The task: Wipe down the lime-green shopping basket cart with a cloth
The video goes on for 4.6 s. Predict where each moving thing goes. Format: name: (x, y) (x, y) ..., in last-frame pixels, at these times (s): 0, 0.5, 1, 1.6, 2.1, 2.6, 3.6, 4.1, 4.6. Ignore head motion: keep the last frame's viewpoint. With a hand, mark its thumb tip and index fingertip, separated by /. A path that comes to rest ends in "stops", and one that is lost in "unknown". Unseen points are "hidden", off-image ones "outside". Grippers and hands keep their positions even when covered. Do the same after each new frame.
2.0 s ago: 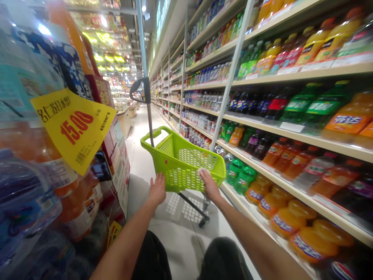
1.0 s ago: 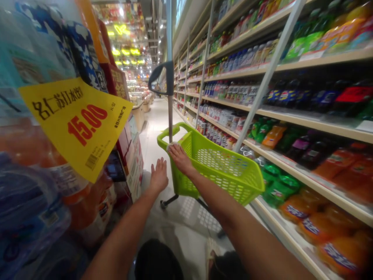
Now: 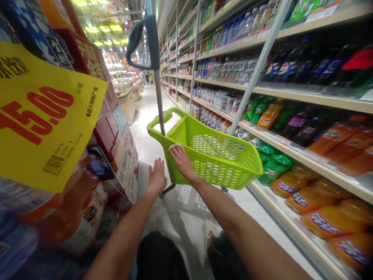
small white cloth: (174, 148) (184, 154) (198, 170) (208, 167) (222, 160) (235, 168) (246, 180) (241, 168) (227, 163)
left hand: (161, 177)/(162, 161) (174, 179)/(176, 163) (184, 183)/(187, 167) (196, 185)/(199, 169) (208, 184)/(211, 168) (219, 188)/(223, 172) (236, 194)/(242, 179) (225, 186)/(229, 171) (216, 183)/(219, 169)
right hand: (178, 158)/(170, 151) (189, 166)/(180, 159) (199, 178)/(192, 171) (209, 178)/(202, 170) (221, 173)/(214, 164) (235, 182)/(227, 172) (248, 194)/(239, 183) (240, 180)/(232, 170) (229, 177)/(222, 168)

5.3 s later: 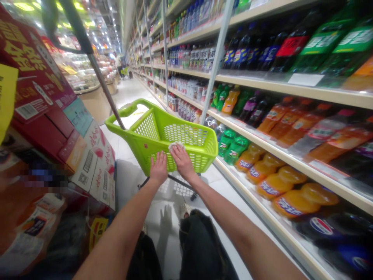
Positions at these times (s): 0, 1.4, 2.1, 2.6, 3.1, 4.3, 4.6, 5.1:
lime-green shopping basket cart: (164, 139) (163, 143) (164, 145) (164, 145) (165, 145) (168, 160) (167, 158) (164, 157)
small white cloth: (175, 146) (153, 146) (143, 147) (128, 140) (139, 134) (153, 154) (175, 157) (178, 160)
left hand: (164, 168)/(167, 154) (142, 164)/(144, 151) (130, 166)/(131, 152) (121, 170)/(124, 155) (130, 148)/(130, 135) (138, 171)/(141, 155) (141, 174)/(146, 156) (149, 178)/(156, 161)
right hand: (178, 160)/(170, 153) (156, 157)/(148, 151) (147, 158)/(138, 153) (131, 152)/(123, 148) (143, 143)/(135, 134) (157, 166)/(150, 157) (177, 169)/(171, 159) (182, 172)/(175, 161)

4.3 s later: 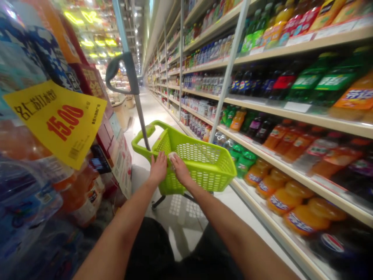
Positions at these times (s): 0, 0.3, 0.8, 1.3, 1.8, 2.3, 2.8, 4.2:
lime-green shopping basket cart: (184, 160) (183, 160) (180, 159) (176, 162) (173, 163) (181, 165) (179, 165) (178, 163)
small white cloth: (173, 156) (189, 160) (191, 162) (199, 163) (206, 169) (210, 171) (216, 171) (200, 171)
left hand: (163, 166)/(165, 155) (164, 168)/(168, 156) (170, 172)/(175, 161) (179, 178)/(181, 165) (179, 182)/(181, 167) (180, 184)/(181, 169) (183, 182)/(182, 169) (197, 173)/(197, 171)
right hand: (175, 164)/(170, 157) (190, 169)/(186, 161) (194, 172)/(189, 163) (199, 174)/(194, 164) (210, 179)/(203, 170) (215, 182)/(207, 173) (215, 182)/(212, 170) (205, 181)/(200, 172)

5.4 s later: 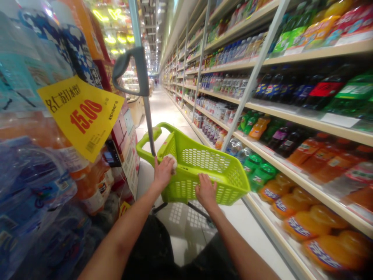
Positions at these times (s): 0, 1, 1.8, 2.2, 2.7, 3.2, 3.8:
small white cloth: (171, 162) (175, 162) (180, 165) (176, 163) (176, 168) (181, 170) (187, 172)
left hand: (170, 166)/(174, 161) (175, 168)/(179, 163) (179, 170)/(183, 166) (175, 169)/(179, 164) (173, 172)/(175, 161) (171, 173)/(173, 161) (175, 173)/(176, 161)
right hand: (200, 185)/(199, 174) (197, 187)/(197, 175) (196, 186)/(197, 175) (196, 186)/(196, 175) (177, 172)/(177, 163) (183, 173)/(182, 165) (186, 175)/(187, 167)

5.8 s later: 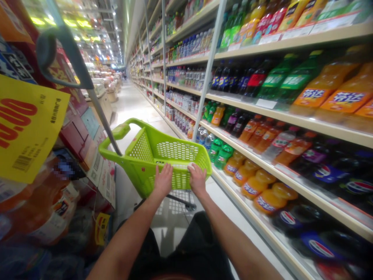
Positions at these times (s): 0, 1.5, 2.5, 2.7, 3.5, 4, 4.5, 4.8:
lime-green shopping basket cart: (157, 159) (159, 158) (169, 159) (171, 160) stops
small white cloth: (191, 166) (182, 164) (171, 158) (170, 159) (159, 157) (147, 155) (139, 104) (130, 87)
left hand: (168, 179)/(173, 167) (166, 178)/(166, 164) (162, 176)/(162, 161) (157, 174)/(157, 160) (134, 170)/(130, 154) (139, 171)/(135, 155) (139, 164)/(137, 150) (137, 154)/(130, 139)
right hand: (193, 174)/(187, 168) (185, 173)/(179, 166) (173, 168)/(168, 160) (172, 167)/(167, 160) (161, 164)/(157, 157) (149, 164)/(145, 153) (143, 122)/(135, 110) (131, 105)/(118, 99)

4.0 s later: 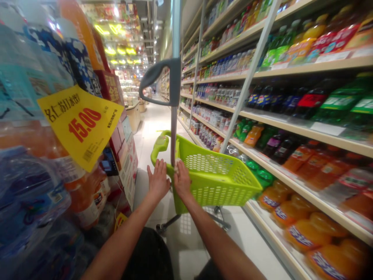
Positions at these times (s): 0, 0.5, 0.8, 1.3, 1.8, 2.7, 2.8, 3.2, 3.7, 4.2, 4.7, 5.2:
small white cloth: (177, 165) (182, 118) (178, 103) (168, 150) (170, 147) (169, 150) (170, 143) (169, 140) (172, 125) (170, 146) (173, 107) (169, 137)
left hand: (166, 178)/(166, 162) (168, 172)/(168, 158) (168, 163)/(163, 147) (164, 172)/(162, 156) stops
right hand: (177, 174)/(175, 163) (183, 134)/(177, 123) (175, 118)/(165, 112) (172, 160)/(164, 158) (173, 159)/(165, 156) (172, 161)/(165, 158) (172, 156)/(164, 152) (170, 153)/(163, 149) (172, 141)/(163, 136) (172, 157)/(164, 154) (168, 125)/(161, 119) (169, 149)/(163, 147)

